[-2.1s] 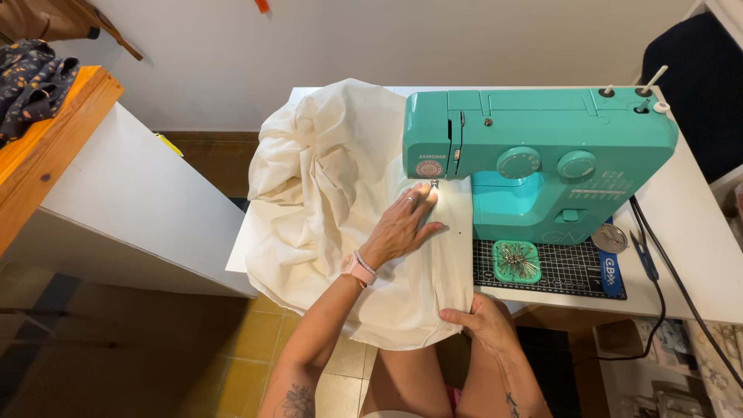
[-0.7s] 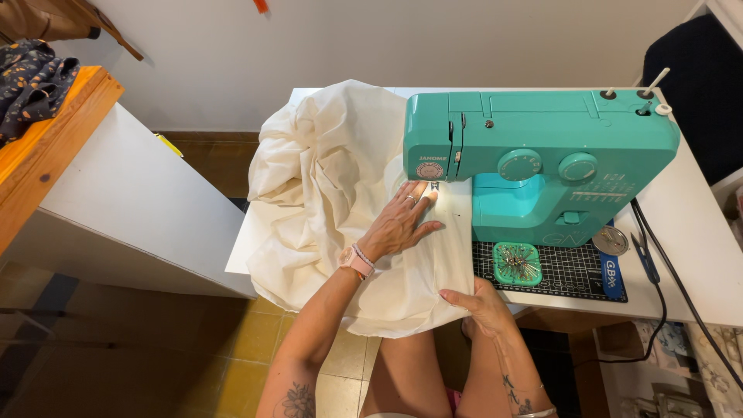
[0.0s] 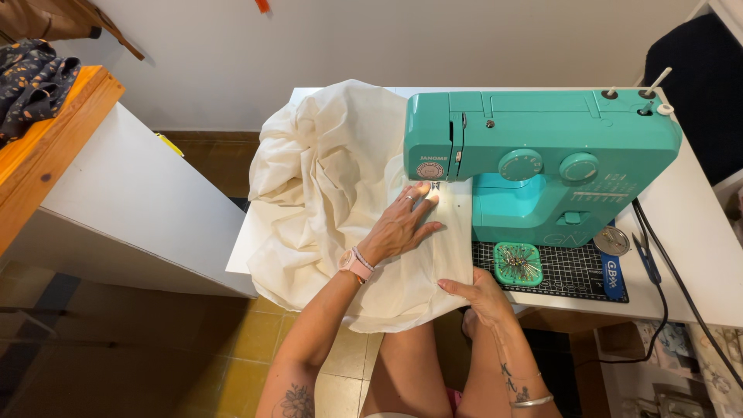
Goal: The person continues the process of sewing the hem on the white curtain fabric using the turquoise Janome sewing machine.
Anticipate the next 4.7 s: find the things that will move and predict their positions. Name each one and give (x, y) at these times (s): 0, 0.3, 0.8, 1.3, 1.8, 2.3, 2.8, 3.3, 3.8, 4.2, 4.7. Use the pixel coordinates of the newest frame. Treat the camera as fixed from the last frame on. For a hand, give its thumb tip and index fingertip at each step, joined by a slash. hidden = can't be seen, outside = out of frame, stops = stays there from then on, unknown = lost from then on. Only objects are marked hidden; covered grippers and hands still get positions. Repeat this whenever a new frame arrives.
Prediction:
white curtain fabric: (358, 209) (357, 208) (357, 207) (364, 216) (373, 219) (375, 234) (371, 232) (370, 229) (370, 223) stops
left hand: (444, 226)/(438, 201) (444, 219)/(439, 198) (435, 215)/(429, 191) (328, 201)/(321, 181) (346, 223)/(318, 204) (297, 197)/(302, 184) (441, 225)/(440, 203) (435, 218)/(440, 201) (438, 215)/(442, 197) (438, 217)/(439, 197) (441, 217)/(436, 198)
right hand: (434, 282)/(437, 271) (435, 277)/(439, 267) (445, 263)/(440, 257) (421, 306)/(431, 307) (403, 352)/(408, 319) (455, 348)/(451, 328) (433, 376)/(430, 368) (438, 365)/(431, 375) (444, 356)/(438, 366) (446, 349)/(439, 358) (445, 344)/(437, 349)

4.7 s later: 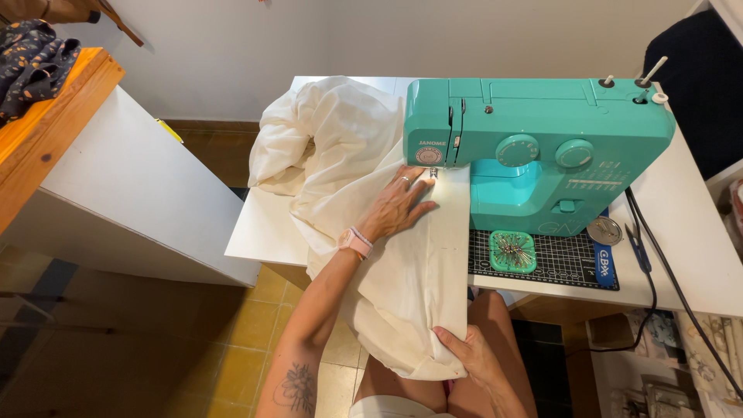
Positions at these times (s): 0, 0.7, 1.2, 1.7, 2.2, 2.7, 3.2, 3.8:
right hand: (437, 330)/(429, 335) (438, 321)/(430, 326) (439, 313)/(431, 317) (439, 305)/(431, 306) (437, 299)/(431, 302) (440, 290)/(433, 291) (438, 282)/(432, 280) (434, 269)/(435, 276)

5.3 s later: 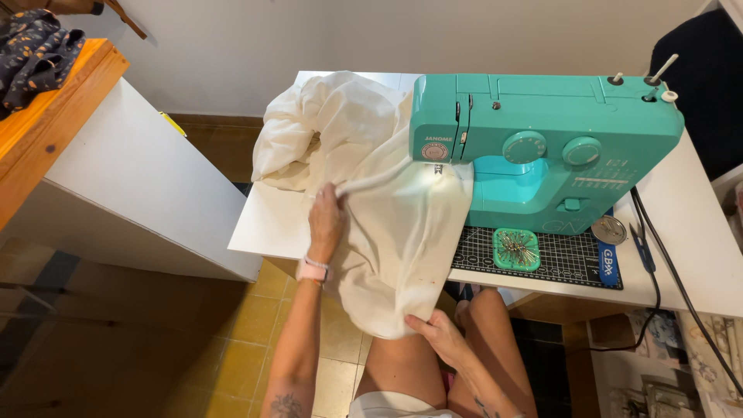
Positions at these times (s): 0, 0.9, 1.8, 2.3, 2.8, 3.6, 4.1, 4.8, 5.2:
left hand: (341, 195)/(335, 193) (440, 210)/(441, 190) (442, 203)/(441, 183) (441, 206)/(441, 181) (429, 183)/(434, 176) (437, 193)/(442, 171) (438, 204)/(445, 185) (434, 195)/(446, 178) (432, 195)/(442, 183)
right hand: (406, 317)/(395, 310) (428, 356)/(426, 360) (436, 343)/(430, 346) (440, 334)/(433, 336) (440, 326)/(431, 324) (435, 349)/(428, 336) (439, 342)/(433, 336) stops

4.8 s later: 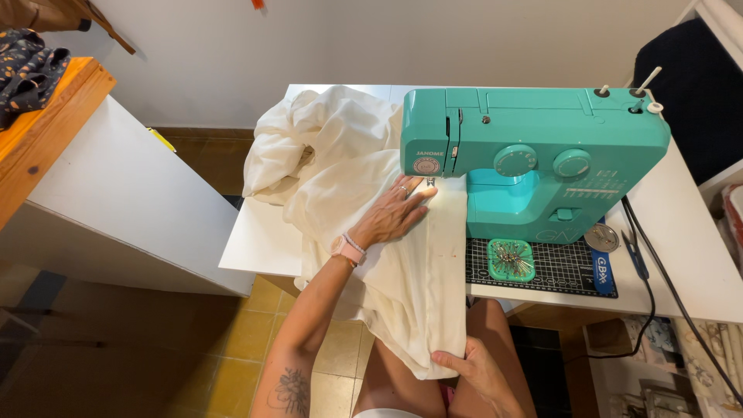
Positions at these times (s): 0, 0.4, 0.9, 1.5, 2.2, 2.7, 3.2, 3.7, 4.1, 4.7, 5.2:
white curtain fabric: (358, 204) (357, 203) (357, 202) (359, 201) (359, 199) (367, 204) (380, 214) (366, 208) (366, 207) (367, 203) (368, 201)
left hand: (424, 208)/(436, 190) (423, 208)/(433, 195) (429, 219)/(433, 205) (424, 204)/(435, 193) (425, 207)/(437, 191) (371, 206)/(350, 170) (319, 115)/(317, 114) (428, 223)/(438, 201) (430, 212)/(435, 199) (445, 207)/(439, 203) (432, 191)/(427, 192)
right hand: (433, 355)/(428, 352) (433, 352)/(430, 348) (432, 349)/(428, 345) (444, 341)/(437, 335) (448, 327)/(439, 319) (429, 355)/(422, 333) (462, 328)/(454, 303) (435, 379)/(429, 373) (446, 356)/(436, 344) (441, 346)/(432, 340) (442, 347)/(434, 340)

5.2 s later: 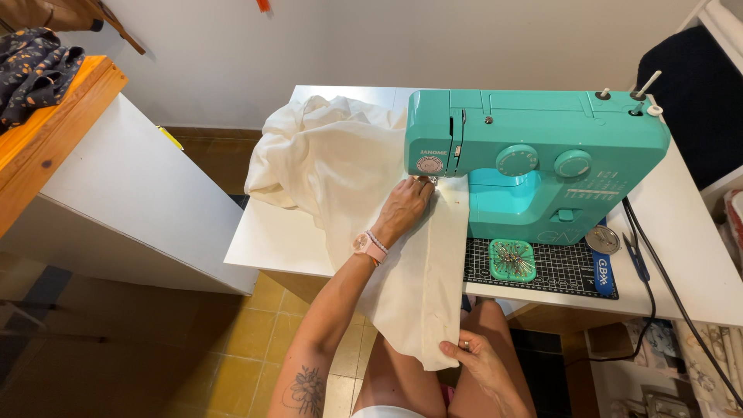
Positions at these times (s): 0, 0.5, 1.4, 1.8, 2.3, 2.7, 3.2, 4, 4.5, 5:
left hand: (433, 190)/(428, 190) (428, 196)/(431, 200) (421, 207)/(434, 192) (426, 205)/(430, 193) (428, 198)/(429, 185) (421, 187)/(428, 183) (422, 170)/(429, 168) (461, 229)/(453, 194) (453, 233)/(451, 205) (453, 224)/(451, 204)
right hand: (441, 344)/(433, 337) (441, 345)/(432, 338) (441, 340)/(433, 338) (444, 336)/(434, 336) (434, 351)/(436, 319) (430, 356)/(427, 351) (430, 356)/(422, 347) (431, 361)/(429, 355) (474, 290)/(479, 277) (463, 162)/(457, 158)

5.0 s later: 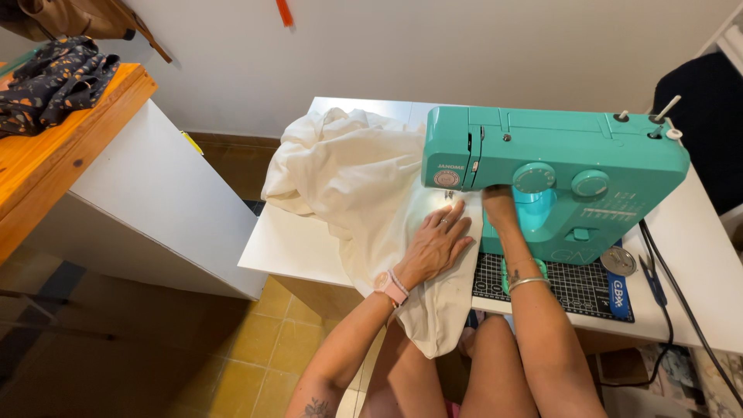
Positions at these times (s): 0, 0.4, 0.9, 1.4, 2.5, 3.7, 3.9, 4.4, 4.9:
left hand: (473, 239)/(470, 218) (480, 240)/(463, 217) (465, 234)/(464, 212) (451, 231)/(450, 212) (453, 231)/(451, 212) (451, 231)/(451, 216) (457, 234)/(452, 210) (380, 202)/(370, 194) (377, 193)/(377, 177)
right hand: (482, 177)/(476, 174) (492, 171)/(487, 172) (478, 185)/(483, 173) (463, 213)/(473, 193) (461, 221)/(468, 199) (462, 221)/(469, 199) (477, 221)/(481, 204) (439, 322)/(437, 303) (449, 358)/(438, 341)

